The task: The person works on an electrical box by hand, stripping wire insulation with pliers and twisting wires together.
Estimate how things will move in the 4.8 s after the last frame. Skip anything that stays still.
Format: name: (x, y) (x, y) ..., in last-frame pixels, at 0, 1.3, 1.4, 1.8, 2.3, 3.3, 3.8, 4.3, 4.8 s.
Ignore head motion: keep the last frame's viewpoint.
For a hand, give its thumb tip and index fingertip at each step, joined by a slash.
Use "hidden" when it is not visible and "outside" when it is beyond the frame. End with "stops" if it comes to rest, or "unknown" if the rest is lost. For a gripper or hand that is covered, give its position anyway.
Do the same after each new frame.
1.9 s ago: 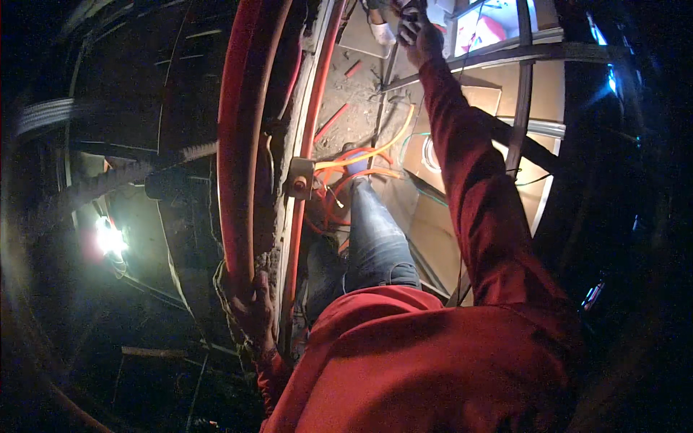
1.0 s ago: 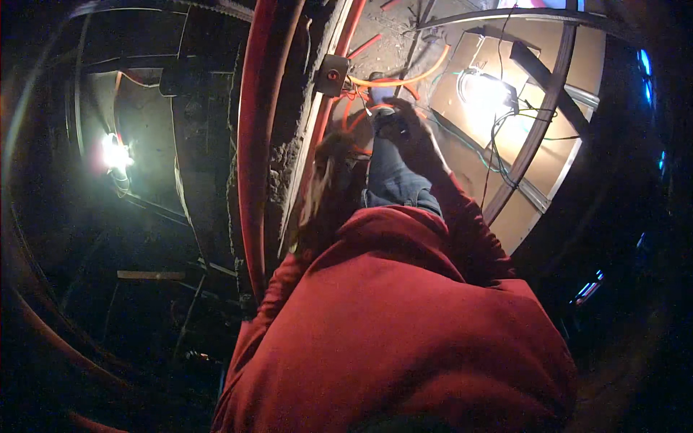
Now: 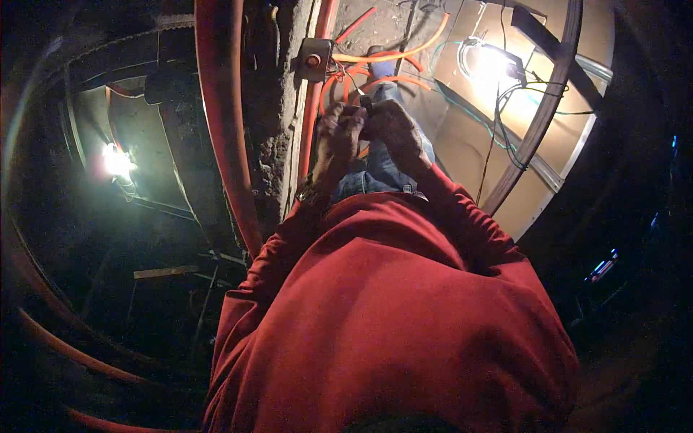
roll of black electrical tape: (364, 121) (373, 123) (375, 119) (377, 121) (377, 126) (375, 119) (371, 114) (378, 111) (401, 111)
left hand: (361, 112)/(359, 115) (366, 113)/(363, 119) (365, 115)/(364, 120) (373, 115)/(367, 116) (375, 115)/(367, 121) (367, 113)/(369, 114) (370, 108)/(370, 113) (370, 100)/(369, 106) (353, 100)/(347, 96)
right hand: (368, 124)/(370, 114) (377, 130)/(382, 119) (378, 130)/(382, 119) (386, 131)/(385, 118) (385, 129)/(384, 117) (386, 111)/(381, 122) (376, 124)/(374, 107) (382, 117)/(380, 106) (396, 106)/(398, 105)

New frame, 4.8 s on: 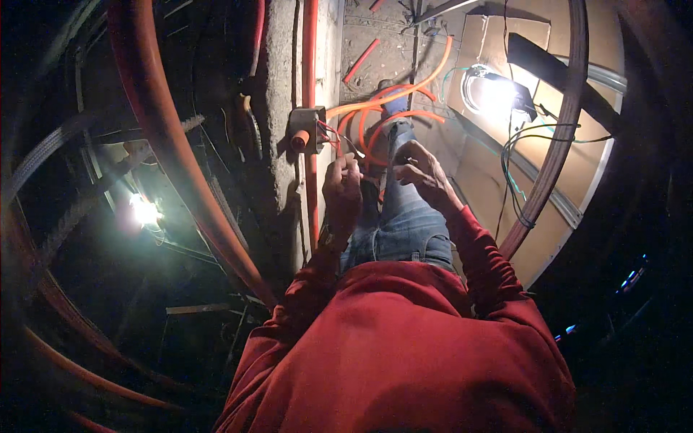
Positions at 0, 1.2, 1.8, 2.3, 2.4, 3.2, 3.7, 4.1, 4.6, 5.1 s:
left hand: (353, 163)/(349, 157) (313, 220)/(298, 199) (237, 203)/(213, 201) (238, 191)/(212, 176) (242, 186)/(216, 171) (263, 153)/(233, 129) (270, 129)/(238, 99) (275, 116)/(240, 84) (270, 119)/(225, 93) (251, 160)/(202, 149)
right hand: (395, 167)/(399, 163) (430, 147)/(429, 138) (584, 32)/(592, 34) (579, 24)/(579, 26) (573, 22)/(577, 28) (562, 18)/(570, 20) (549, 14)/(556, 17) (564, 12)/(572, 18) (556, 14)/(562, 16) (569, 21)/(574, 24)

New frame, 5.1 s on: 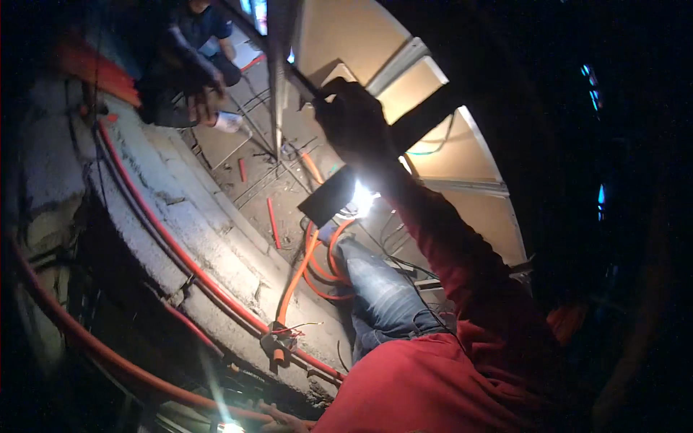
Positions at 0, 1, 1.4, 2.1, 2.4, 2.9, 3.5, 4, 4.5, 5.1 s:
left hand: (265, 385)/(236, 392) (273, 402)/(254, 414) (270, 401)/(262, 405) (271, 399)/(261, 400) (265, 396)/(252, 402) (265, 404)/(244, 409) (266, 397)/(252, 397) (267, 395)/(241, 398) (269, 395)/(246, 398) (268, 396)/(257, 402)
right hand: (318, 105)/(324, 98) (325, 103)/(330, 98) (326, 101)/(332, 97) (334, 90)/(337, 76) (345, 79)/(337, 66) (414, 120)/(410, 107) (427, 223)/(437, 211) stops

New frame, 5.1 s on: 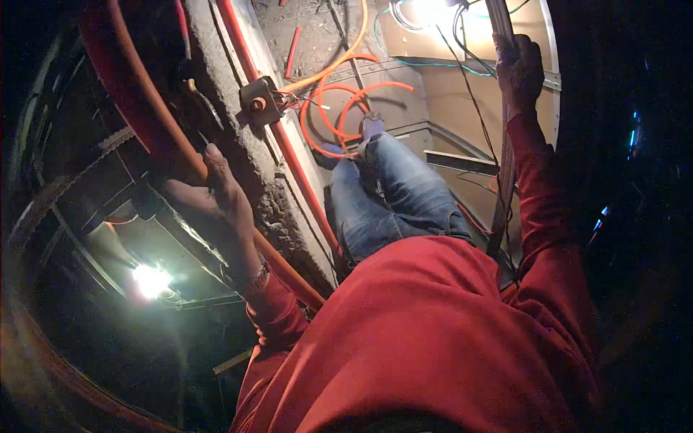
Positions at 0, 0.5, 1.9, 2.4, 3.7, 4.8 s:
left hand: (213, 140)/(187, 171) (213, 161)/(191, 180) (211, 199)/(192, 210) (210, 196)/(173, 202) (243, 179)/(237, 192) (248, 179)/(224, 177)

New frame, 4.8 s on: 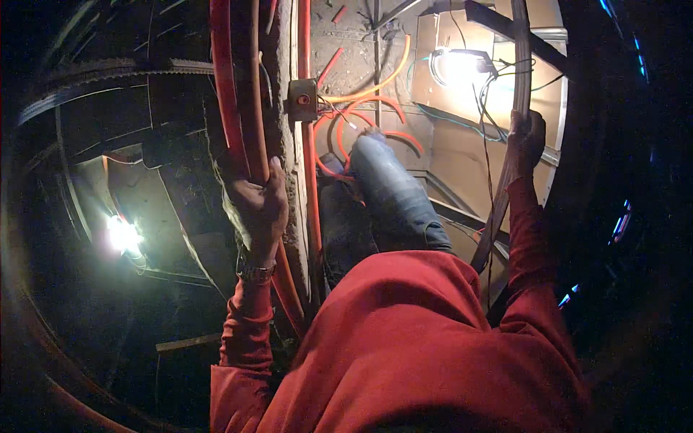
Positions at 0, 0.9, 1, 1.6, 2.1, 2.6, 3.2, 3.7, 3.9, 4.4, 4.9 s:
red-handled pliers: (272, 4) (272, 4) (272, 4) (272, 4) (272, 4) (272, 4) (272, 4) (272, 4) (272, 4) (272, 4) (326, 65)
roll of black electrical tape: hidden hidden hidden hidden hidden hidden hidden hidden hidden (335, 152) (337, 134)
thin red wires: (335, 111) (335, 111) (335, 111) (335, 111) (335, 111) (329, 110) (324, 107) stops
left hand: (274, 160)/(250, 151) (269, 164)/(254, 168) (269, 163)/(256, 175) (264, 160)/(246, 174) (362, 155)/(357, 150) (345, 127)/(341, 118) (348, 123)/(345, 117) (345, 129)/(348, 125) (354, 143)/(355, 134) (325, 130)/(333, 128) (321, 113)/(329, 115)
right hand: (515, 111)/(523, 114) (514, 113)/(523, 115) (514, 113)/(523, 116) (513, 115)/(523, 117) (501, 110)/(506, 105) (338, 117)/(337, 116) (338, 116)/(329, 109) (343, 117)/(339, 104) (346, 133)/(346, 114) (273, 27)/(283, 14) (295, 1)/(293, 2)

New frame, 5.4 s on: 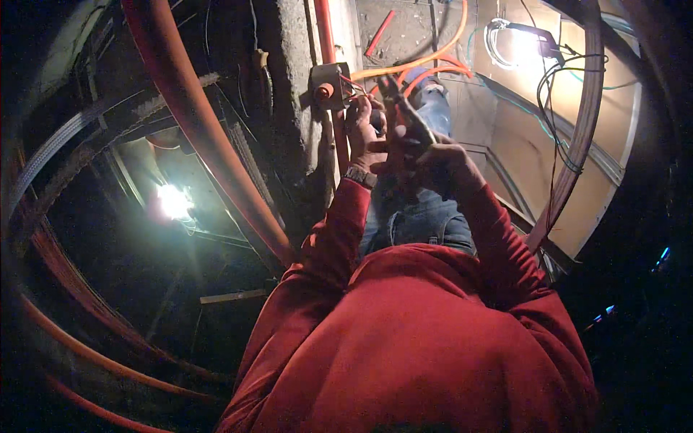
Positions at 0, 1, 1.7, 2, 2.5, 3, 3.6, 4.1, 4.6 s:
red-handled pliers: (403, 121) (384, 122) (383, 124) (383, 125) (385, 123) (384, 123) (417, 106) (389, 109) (386, 112)
roll of black electrical tape: (377, 119) hidden hidden hidden hidden hidden (375, 125) (364, 126) (357, 126)
left hand: (363, 97)/(374, 101) (387, 125)/(380, 114) (376, 117)/(375, 110) (382, 118)/(375, 104) (366, 106)/(369, 103) (364, 105)/(361, 95) (366, 103)/(371, 102) (356, 101)/(363, 100) (355, 101)/(359, 101)
right hand: (427, 153)/(401, 132) (419, 127)/(392, 128) (382, 138)/(378, 144) (397, 143)/(392, 150) (413, 131)/(389, 133) (389, 135)/(381, 137) (426, 136)/(419, 127) (412, 141)/(398, 131) (406, 138)/(394, 133)

